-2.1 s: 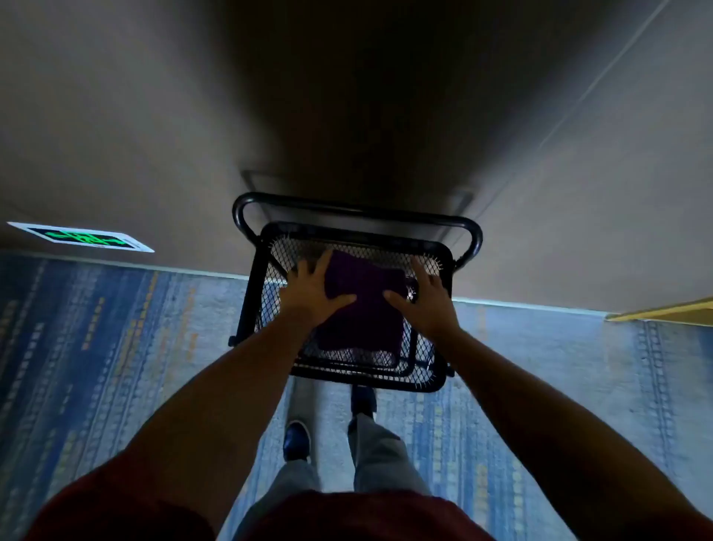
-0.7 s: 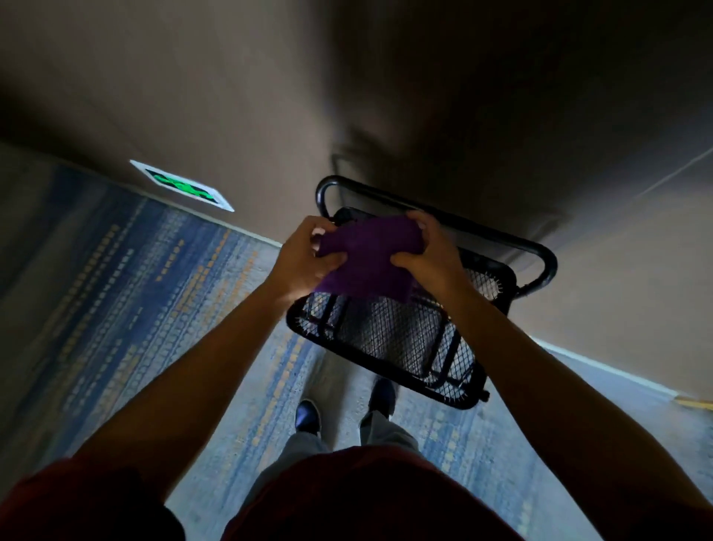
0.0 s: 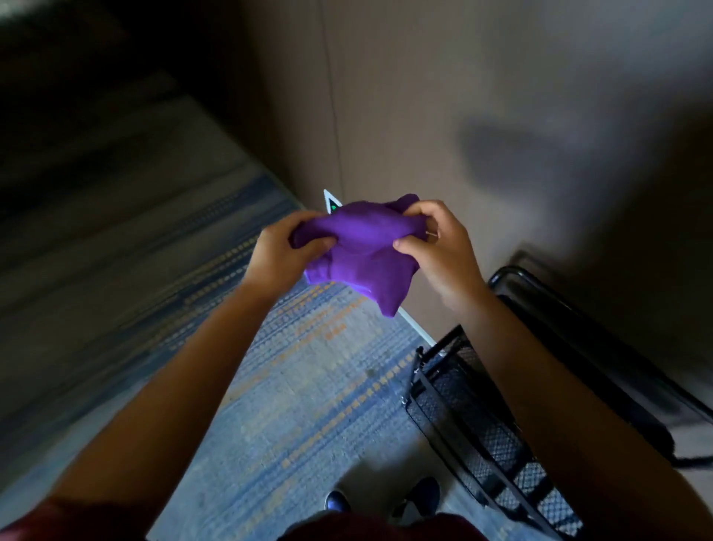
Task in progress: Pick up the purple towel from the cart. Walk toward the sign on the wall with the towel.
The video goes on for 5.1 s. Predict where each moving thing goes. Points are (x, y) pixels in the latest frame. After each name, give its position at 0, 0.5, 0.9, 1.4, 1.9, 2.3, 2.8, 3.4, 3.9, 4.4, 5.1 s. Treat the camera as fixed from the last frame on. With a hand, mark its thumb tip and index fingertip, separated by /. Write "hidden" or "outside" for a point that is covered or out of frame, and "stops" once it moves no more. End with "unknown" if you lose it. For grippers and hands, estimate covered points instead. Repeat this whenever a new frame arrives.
purple towel: (361, 250) (151, 216) (107, 192) (193, 171) (175, 138) (120, 83) (160, 55) (211, 59) (249, 103) (278, 149) (281, 181)
left hand: (331, 244)/(326, 221) (108, 197)/(101, 159) (68, 173)/(35, 129) (141, 160)/(111, 153) (171, 129)/(161, 121) (120, 70)/(121, 67) (154, 37)/(161, 41) (225, 45)/(230, 44) (257, 96)/(267, 96) (279, 119)/(293, 118) (303, 152)/(313, 158)
right hand: (399, 248)/(403, 220) (216, 198)/(190, 152) (133, 167)/(130, 128) (188, 159)/(162, 118) (175, 120)/(154, 99) (131, 70)/(116, 49) (168, 37)/(167, 27) (230, 43)/(253, 49) (274, 99)/(288, 111) (295, 152)/(296, 160) (289, 184)/(293, 193)

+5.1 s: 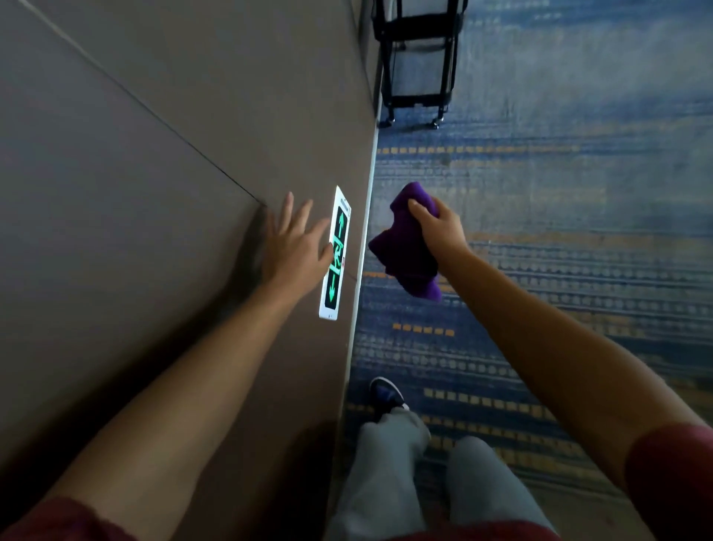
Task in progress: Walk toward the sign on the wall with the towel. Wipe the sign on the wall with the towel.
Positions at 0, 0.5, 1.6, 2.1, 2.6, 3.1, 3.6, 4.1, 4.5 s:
purple towel: (408, 243) (367, 272) (335, 255) (329, 283) (330, 291) (334, 281) (334, 307) (335, 319) (333, 313)
left hand: (329, 245)/(327, 219) (319, 267)/(309, 246) (318, 256)/(314, 233) (316, 252)/(313, 239) (323, 255)/(317, 238) (328, 245)/(324, 232) (322, 247)/(320, 232) stops
right hand: (410, 203)/(411, 199) (355, 251)/(359, 249) (336, 244)/(336, 234) (330, 278)/(330, 265) (327, 290)/(328, 274) (328, 276)/(331, 260) (329, 310)/(330, 293) (334, 316)/(336, 301) (331, 316)/(330, 298)

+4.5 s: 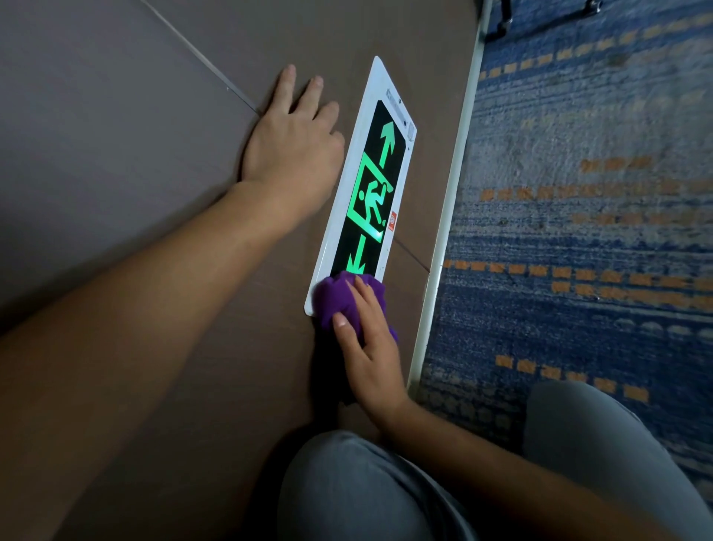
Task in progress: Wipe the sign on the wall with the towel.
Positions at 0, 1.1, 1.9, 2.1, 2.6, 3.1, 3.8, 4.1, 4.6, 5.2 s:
purple towel: (348, 310) (353, 282) (350, 295) (360, 283) (352, 307) (383, 277) (391, 250) (406, 188) (410, 155) (404, 134)
left hand: (329, 166)/(327, 133) (353, 190)/(349, 108) (349, 186)/(343, 114) (344, 185)/(335, 117) (346, 179)/(336, 114) (352, 152)/(337, 104) (357, 122)/(347, 89) (358, 113)/(347, 86) (350, 110)/(346, 84) (325, 101)/(325, 67)
right hand: (337, 315)/(346, 279) (335, 287)/(346, 250) (322, 307)/(335, 259) (342, 274)/(360, 240) (330, 308)/(339, 270) (375, 243)/(387, 221) (381, 219)/(394, 200) (400, 148)/(402, 144) (414, 110)/(402, 118) (406, 83)/(404, 90)

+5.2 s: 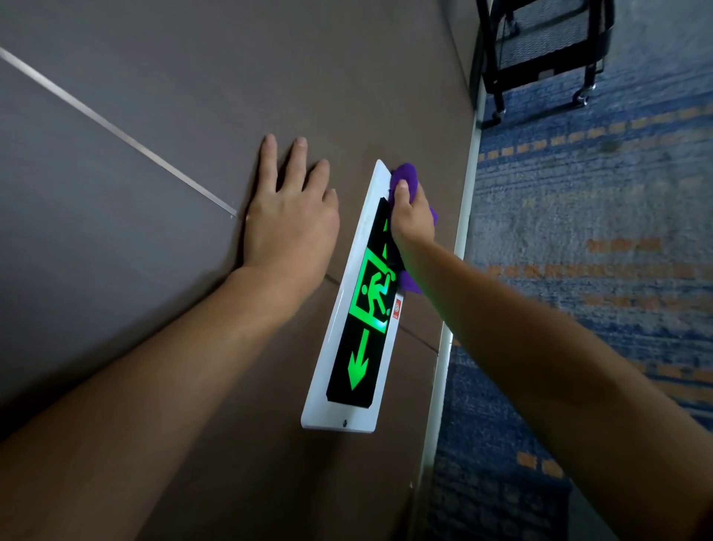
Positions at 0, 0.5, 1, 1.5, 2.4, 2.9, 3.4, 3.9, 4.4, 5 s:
purple towel: (407, 223) (389, 256) (365, 340) (380, 278) (380, 273) (353, 393) (376, 420) (399, 330) (394, 216) (371, 329)
left hand: (326, 212)/(327, 180) (323, 214)/(325, 186) (326, 226)/(340, 197) (332, 231)/(340, 206) (334, 231)/(334, 201) (329, 274)/(330, 241) (334, 283)/(337, 264) (345, 268)/(349, 239) (342, 235)/(343, 197) (326, 236)/(347, 201)
right hand: (407, 181)/(405, 183) (374, 232)/(388, 215) (337, 330)/(354, 291) (362, 258)/(375, 234) (357, 249)/(371, 227) (313, 397)/(329, 347) (352, 415)/(366, 374) (381, 304)/(396, 280) (369, 185)/(389, 167) (351, 329)/(354, 295)

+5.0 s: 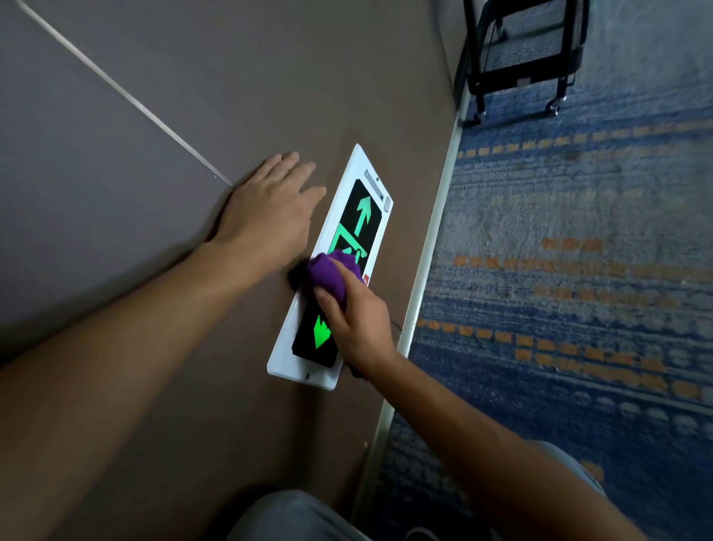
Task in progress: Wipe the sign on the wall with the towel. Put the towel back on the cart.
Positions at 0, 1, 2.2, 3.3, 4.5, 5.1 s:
purple towel: (336, 292) (387, 268) (449, 318) hidden hidden hidden
left hand: (301, 204)/(323, 176) (390, 221)/(378, 186) (405, 276)/(393, 235) unknown
right hand: (318, 290)/(324, 262) (433, 197)/(362, 210) (506, 280)/(494, 242) unknown

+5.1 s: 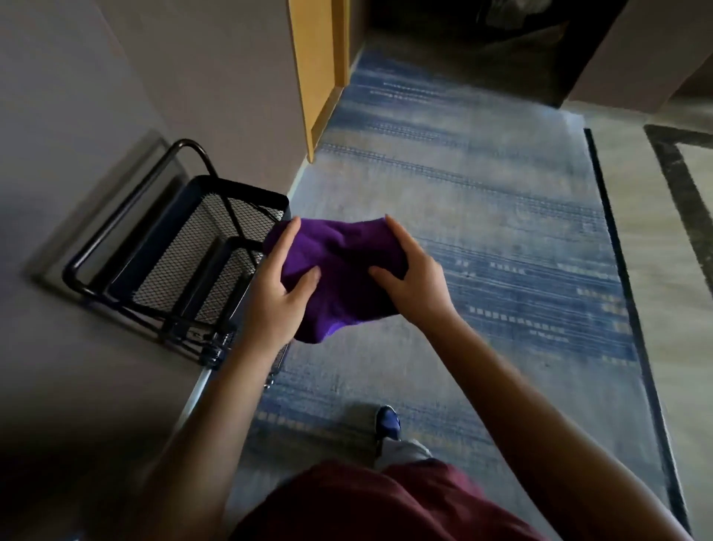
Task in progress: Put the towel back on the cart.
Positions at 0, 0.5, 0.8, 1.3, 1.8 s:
purple towel: (340, 274) (250, 225) (207, 229) (203, 238) (212, 249)
left hand: (316, 272)/(299, 221) (233, 230)/(193, 200) (191, 241)/(148, 221) (195, 248)/(160, 249) (204, 258)/(172, 260)
right hand: (371, 272)/(389, 218) (281, 206)/(268, 178) (228, 209)/(214, 174) (219, 224)/(199, 198) (226, 235)/(205, 215)

